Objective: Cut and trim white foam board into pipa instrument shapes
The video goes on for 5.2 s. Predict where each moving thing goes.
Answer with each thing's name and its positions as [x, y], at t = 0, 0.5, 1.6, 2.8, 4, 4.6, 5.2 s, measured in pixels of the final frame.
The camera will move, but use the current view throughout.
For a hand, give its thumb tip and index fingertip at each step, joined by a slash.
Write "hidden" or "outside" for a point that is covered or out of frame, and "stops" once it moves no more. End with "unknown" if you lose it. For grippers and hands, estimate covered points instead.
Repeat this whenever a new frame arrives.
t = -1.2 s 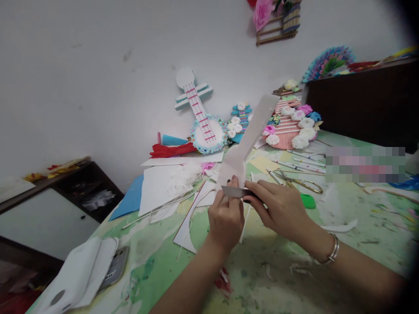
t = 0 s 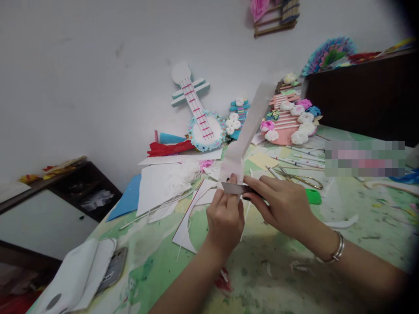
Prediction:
white pipa-shaped foam board: [234, 159] [239, 161] [240, 160] [244, 161] [242, 158] [245, 158] [247, 157]
green utility knife: [270, 193] [269, 193] [276, 186] [274, 183] [278, 181] [282, 180] [285, 179]
left hand: [239, 196]/[240, 176] [244, 200]/[247, 182] [240, 200]/[242, 179] [246, 203]/[249, 184] [244, 203]/[250, 183] [241, 204]/[246, 182] [245, 206]/[250, 183]
right hand: [247, 195]/[243, 180] [246, 195]/[250, 191] [256, 184]/[252, 178] [259, 180]/[255, 176] [262, 179]/[253, 170] [267, 177]/[254, 169] [266, 175]/[256, 167]

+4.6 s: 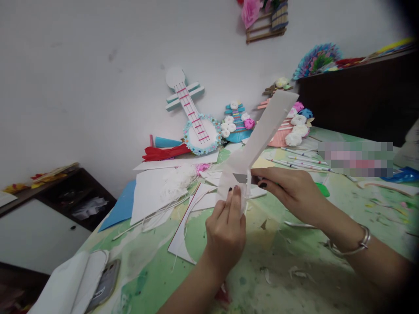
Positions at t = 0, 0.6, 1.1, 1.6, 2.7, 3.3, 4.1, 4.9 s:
white pipa-shaped foam board: [240, 163] [241, 162] [241, 162] [224, 174] [223, 173] [220, 168] [235, 200] outside
green utility knife: [276, 184] [279, 183] [280, 182] [274, 183] [274, 179] [285, 170] [281, 175] hidden
left hand: [237, 210]/[241, 188] [241, 212]/[244, 189] [239, 211]/[243, 187] [234, 204]/[238, 187] [232, 204]/[237, 186] [195, 177]/[197, 174] [197, 177]/[197, 176] [214, 224]/[215, 250]
right hand: [262, 182]/[249, 174] [261, 179]/[251, 171] [263, 178]/[250, 169] [250, 185]/[249, 181] [257, 181]/[255, 182] [263, 166]/[265, 156] [257, 182]/[265, 185] unknown

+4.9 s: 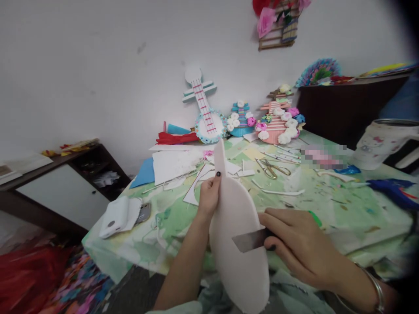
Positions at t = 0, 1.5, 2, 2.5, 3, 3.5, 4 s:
white pipa-shaped foam board: [237, 229] [240, 272] [240, 266] [243, 263] [241, 267] [234, 271] [231, 273]
green utility knife: [272, 232] [283, 285] [278, 276] [284, 282] [274, 276] [268, 282] [275, 275]
left hand: [220, 174]/[218, 190] [211, 194]/[216, 212] [214, 194]/[217, 213] [222, 198]/[216, 185] [236, 199]/[237, 224] [230, 203]/[231, 229] [227, 205]/[229, 230]
right hand: [263, 240]/[260, 239] [275, 302]/[252, 261] [269, 287]/[259, 266] [276, 293]/[263, 273] [264, 287]/[267, 290] [255, 290]/[262, 294] [263, 280]/[271, 284]

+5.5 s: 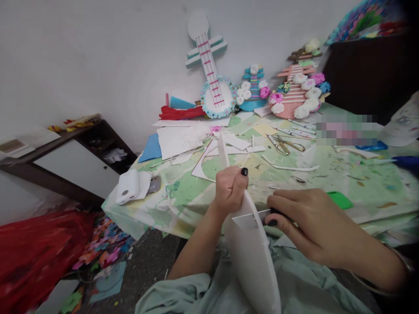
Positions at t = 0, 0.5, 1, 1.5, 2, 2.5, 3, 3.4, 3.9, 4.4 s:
white pipa-shaped foam board: [248, 242] [247, 241] [245, 231] [245, 231] [243, 230] [242, 227] [242, 225] stops
green utility knife: [285, 212] [281, 208] [278, 206] [275, 207] [272, 205] [274, 200] [272, 196] [269, 198] [268, 199] [265, 197]
left hand: [246, 171]/[243, 197] [244, 171]/[244, 196] [226, 166]/[236, 161] [234, 175]/[240, 180] [226, 177]/[237, 180] stops
right hand: [266, 216]/[277, 223] [261, 211]/[272, 218] [260, 211]/[273, 219] [260, 211]/[269, 220] [257, 209]/[268, 218] [260, 203]/[271, 214] [257, 200]/[273, 212] [252, 200]/[266, 211] [262, 209]/[260, 206] [259, 205]/[258, 200]

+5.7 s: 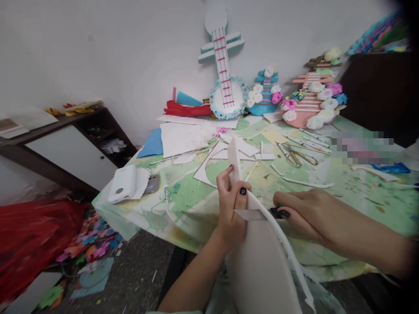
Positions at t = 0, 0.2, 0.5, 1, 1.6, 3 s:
white pipa-shaped foam board: [258, 249] [258, 248] [258, 247] [259, 243] [259, 239] [245, 222]
green utility knife: [283, 213] [282, 211] [281, 209] [281, 208] [281, 208] [270, 202]
right hand: [277, 211]/[288, 222] [278, 209]/[287, 221] [278, 207]/[286, 218] [278, 207]/[284, 218] [278, 206]/[286, 218] [266, 199]/[281, 214]

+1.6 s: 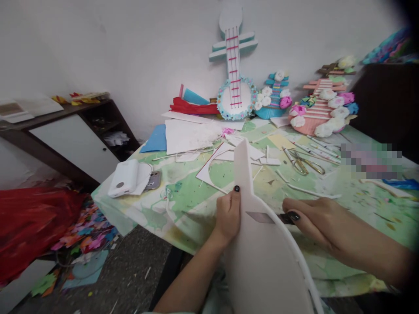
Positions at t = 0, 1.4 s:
white pipa-shaped foam board: [263, 249] [252, 231]
green utility knife: [290, 218] [280, 211]
left hand: [236, 189]/[236, 208] outside
right hand: [287, 216]/[294, 229] [275, 208]/[290, 224]

